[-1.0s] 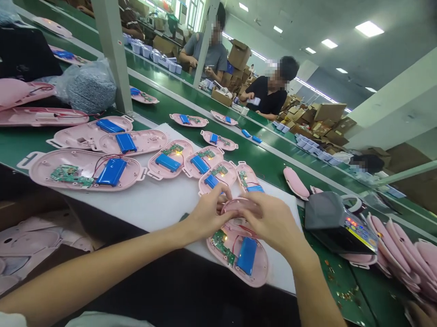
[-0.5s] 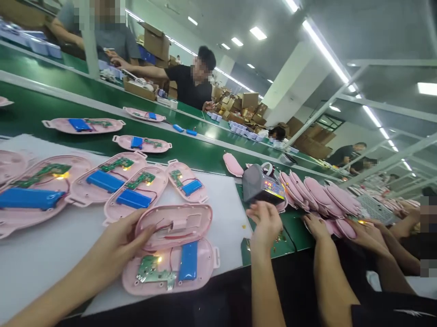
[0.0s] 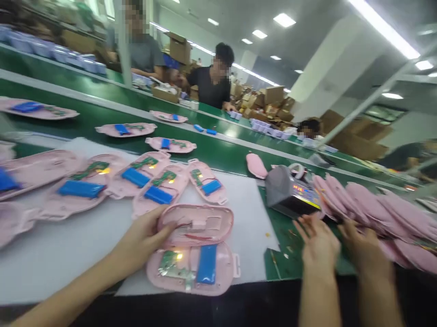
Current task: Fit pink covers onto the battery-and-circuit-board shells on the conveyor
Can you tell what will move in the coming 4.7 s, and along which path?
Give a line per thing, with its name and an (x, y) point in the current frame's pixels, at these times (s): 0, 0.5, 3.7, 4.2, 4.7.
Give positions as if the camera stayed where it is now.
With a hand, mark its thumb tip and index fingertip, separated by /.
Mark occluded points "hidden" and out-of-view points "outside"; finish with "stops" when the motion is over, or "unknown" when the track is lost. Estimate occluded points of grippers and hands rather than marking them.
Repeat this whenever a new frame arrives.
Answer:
pink shell with battery and circuit board: (171, 145) (171, 145) (204, 256) (206, 259) (173, 272)
pink cover: (191, 224) (193, 225) (250, 169) stops

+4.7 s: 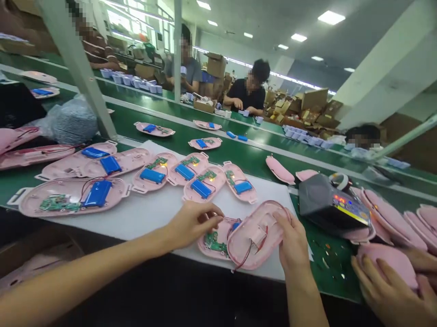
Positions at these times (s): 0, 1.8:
pink shell with battery and circuit board: (218, 240) (227, 240)
pink cover: (258, 235) (236, 215)
left hand: (221, 220)/(222, 224) (221, 208)/(219, 202)
right hand: (285, 213)/(279, 210) (342, 236)/(329, 231)

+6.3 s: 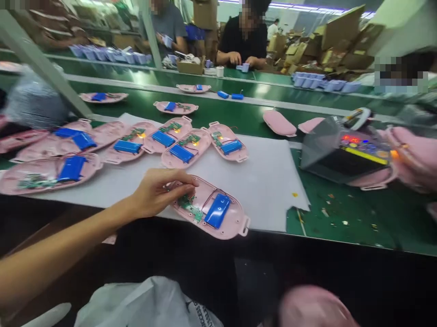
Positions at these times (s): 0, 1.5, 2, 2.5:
pink cover: hidden (233, 182) (219, 184) (222, 186)
left hand: (197, 188)/(197, 188) (183, 178)/(179, 161) (185, 166)/(191, 163) (189, 170)/(198, 168)

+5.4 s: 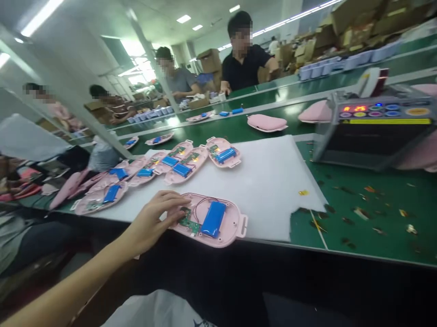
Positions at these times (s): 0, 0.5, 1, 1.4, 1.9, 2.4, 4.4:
pink shell with battery and circuit board: (207, 219) (213, 222) (210, 220) (198, 220) (195, 226) stops
pink cover: hidden hidden (279, 249) (231, 192) (177, 172) (167, 175) (180, 181)
left hand: (186, 212)/(191, 205) (183, 217)/(190, 222) (176, 199)/(181, 203) (164, 189)/(170, 191) (143, 187)/(147, 189) (151, 185)/(151, 184) (167, 183)/(171, 180)

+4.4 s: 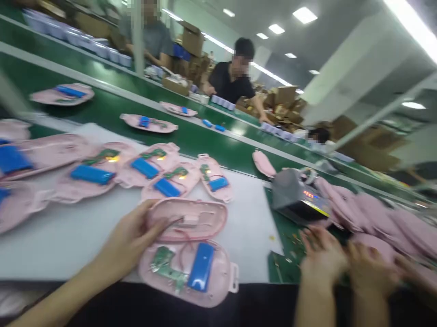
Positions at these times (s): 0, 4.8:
pink shell with battery and circuit board: (149, 123) (191, 263)
pink cover: (187, 220) (247, 154)
left hand: (169, 221)/(168, 212) (167, 250)/(171, 245)

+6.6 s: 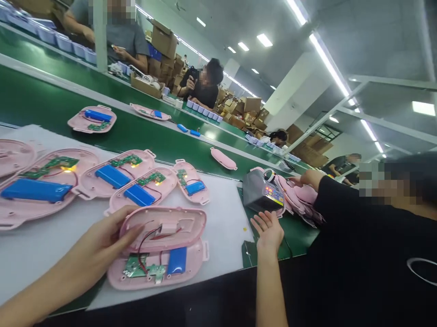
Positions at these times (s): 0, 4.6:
pink shell with battery and circuit board: (92, 119) (181, 250)
pink cover: (164, 228) (235, 180)
left hand: (144, 222)/(148, 214) (178, 232)/(173, 232)

